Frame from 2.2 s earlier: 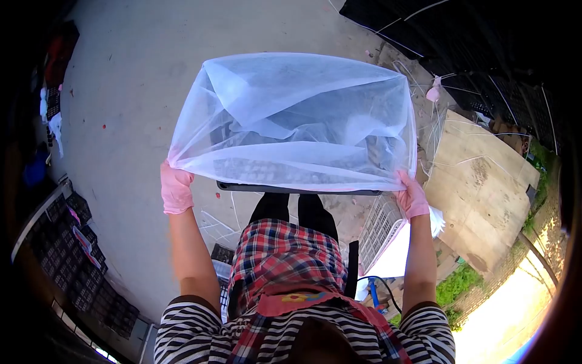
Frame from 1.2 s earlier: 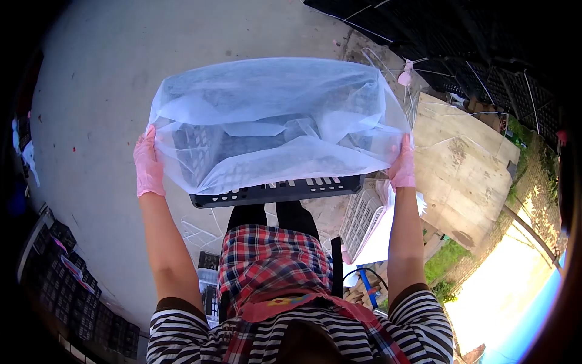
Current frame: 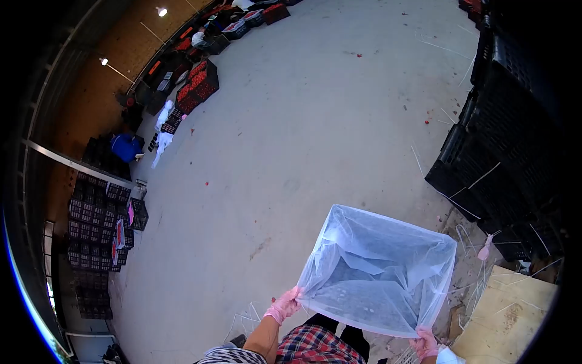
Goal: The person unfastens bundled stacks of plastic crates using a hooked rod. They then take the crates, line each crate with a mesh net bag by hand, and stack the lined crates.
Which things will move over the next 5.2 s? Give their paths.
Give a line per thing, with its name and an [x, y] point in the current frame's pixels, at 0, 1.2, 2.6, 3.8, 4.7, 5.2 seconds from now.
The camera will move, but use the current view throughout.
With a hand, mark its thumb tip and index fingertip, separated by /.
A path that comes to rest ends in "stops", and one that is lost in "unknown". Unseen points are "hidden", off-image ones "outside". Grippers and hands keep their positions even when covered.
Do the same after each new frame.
white mesh net bag: [377, 271] [383, 262] [398, 287] stops
black plastic crate: hidden hidden hidden [555, 170] [552, 234] hidden
left hand: [296, 288]/[302, 287] [350, 272]/[354, 256] [554, 229]/[549, 226] [535, 115]/[516, 129] [482, 242]/[475, 232] unknown
right hand: [420, 333]/[424, 327] [393, 286]/[402, 268] unknown

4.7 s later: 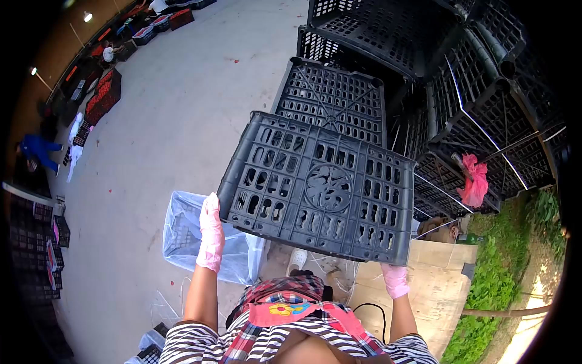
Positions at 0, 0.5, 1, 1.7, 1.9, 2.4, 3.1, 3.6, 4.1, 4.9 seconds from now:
black plastic crate: [316, 187] [331, 191] [341, 217] [342, 256] [303, 194] [231, 178] [237, 183] [238, 185] [246, 191] [236, 177]
left hand: [211, 194]/[216, 190] [180, 81]/[187, 71] [273, 80]/[284, 97] [265, 190]/[277, 196] [199, 171]/[215, 171] [152, 193]/[160, 190] [169, 197]/[168, 191] [171, 196]/[167, 187] [280, 247]/[284, 225] [249, 227]/[248, 222]
right hand: [389, 250]/[397, 237] [479, 244]/[486, 221] [504, 316]/[517, 298] [456, 315]/[468, 300] [419, 257]/[432, 236] [325, 223]/[338, 220] [300, 215]/[309, 196] [295, 208]/[302, 196] [353, 290]/[362, 291] [352, 303]/[356, 304]

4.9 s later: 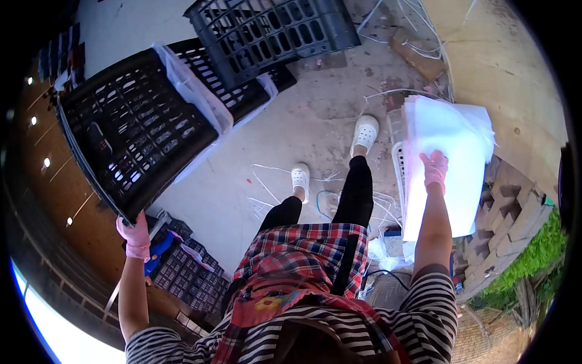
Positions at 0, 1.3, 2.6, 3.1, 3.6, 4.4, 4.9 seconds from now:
black plastic crate: [136, 132] [132, 153] stops
white mesh net bag: [447, 164] [133, 348] [126, 330] [122, 329] [118, 330] [108, 321] [106, 333]
left hand: [139, 205]/[134, 204] [134, 343]/[118, 327] [115, 312]/[118, 305] [115, 314]/[117, 307] [116, 313]/[120, 310] [120, 304]/[125, 307] [115, 307]/[106, 306]
right hand: [423, 158]/[431, 157] [120, 328]/[119, 326] [113, 309]/[109, 309] [106, 306]/[104, 305] [105, 306]/[103, 302] [63, 298]/[64, 297] [80, 319]/[77, 315]

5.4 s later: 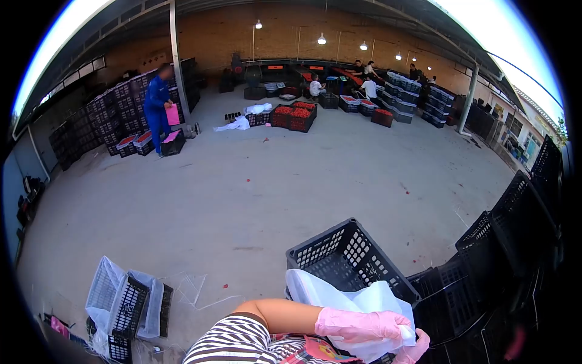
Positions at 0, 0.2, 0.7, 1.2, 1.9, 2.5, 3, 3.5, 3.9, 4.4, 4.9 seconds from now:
white mesh net bag: [355, 309] [356, 310] [369, 236] [310, 219] [299, 279] [311, 269] [326, 276] [322, 273] [318, 270] [312, 287] [308, 290]
left hand: [401, 336]/[401, 339] [399, 323]/[395, 331] [347, 177]/[353, 184] [253, 150]/[253, 146] [266, 243]/[276, 239] [280, 214]/[278, 212] [323, 217]/[325, 221] [312, 220]/[311, 222] [280, 235]/[281, 234] [247, 251]/[245, 252] [246, 238]/[253, 243]
right hand: [410, 336]/[418, 329] [397, 342]/[404, 340] [470, 271]/[483, 257] [429, 259]/[444, 255] [339, 335]/[350, 322] [372, 323]/[374, 320] [389, 319]/[384, 321] [384, 324]/[387, 323] [352, 339]/[355, 338] [348, 348]/[346, 344] [323, 361]/[323, 354]

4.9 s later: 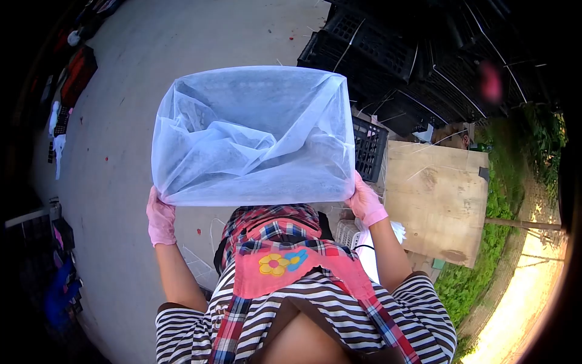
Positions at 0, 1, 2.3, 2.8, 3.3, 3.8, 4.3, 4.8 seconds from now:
black plastic crate: [256, 138] [256, 138] [256, 138] [256, 138] [256, 138] [256, 138] [243, 184] [242, 195]
black plastic crate: [368, 147] [368, 147] [391, 150] [487, 259] outside [230, 157] [142, 226] [133, 236]
white mesh net bag: [255, 136] [256, 140] [249, 128] [249, 128] [249, 128] [249, 128] [268, 169] [257, 179]
left hand: [153, 188]/[161, 179] [227, 149]/[225, 120] [312, 131]/[313, 116] [371, 166]/[372, 151] [295, 290]/[231, 199] [219, 236]/[210, 227] [182, 192]/[183, 185] [186, 221]/[186, 212]
right hand: [356, 172]/[346, 166] [291, 145]/[290, 119] [397, 163]/[403, 161] [506, 256]/[524, 237] [537, 236]/[562, 180] [437, 82]/[399, 75] [291, 210]/[306, 182] [291, 202]/[308, 180]

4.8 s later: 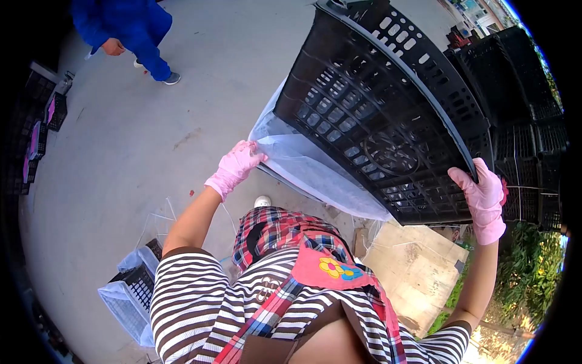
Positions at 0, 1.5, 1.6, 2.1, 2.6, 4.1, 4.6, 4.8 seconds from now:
black plastic crate: [314, 173] [328, 177] [328, 177] [341, 180] [348, 182] [324, 166] stops
black plastic crate: [387, 118] [374, 116] [376, 118] [380, 127] [378, 123] [375, 105] stops
white mesh net bag: [314, 171] [319, 183] stops
white mesh net bag: hidden hidden hidden [361, 297] [361, 297] [422, 290] [441, 265] [427, 286]
left hand: [255, 162]/[262, 154] [307, 106]/[292, 80] [319, 107]/[301, 76] [287, 127]/[282, 101] [296, 145]/[290, 132] [424, 287]/[425, 277] [442, 250]/[438, 251] [364, 242]/[367, 232]
right hand: [453, 172]/[465, 166] [468, 197]/[468, 175] [469, 196]/[469, 176] [467, 191]/[465, 184] [469, 193]/[462, 186] [423, 294]/[423, 292] [451, 290]/[451, 286] [477, 301]/[476, 298]

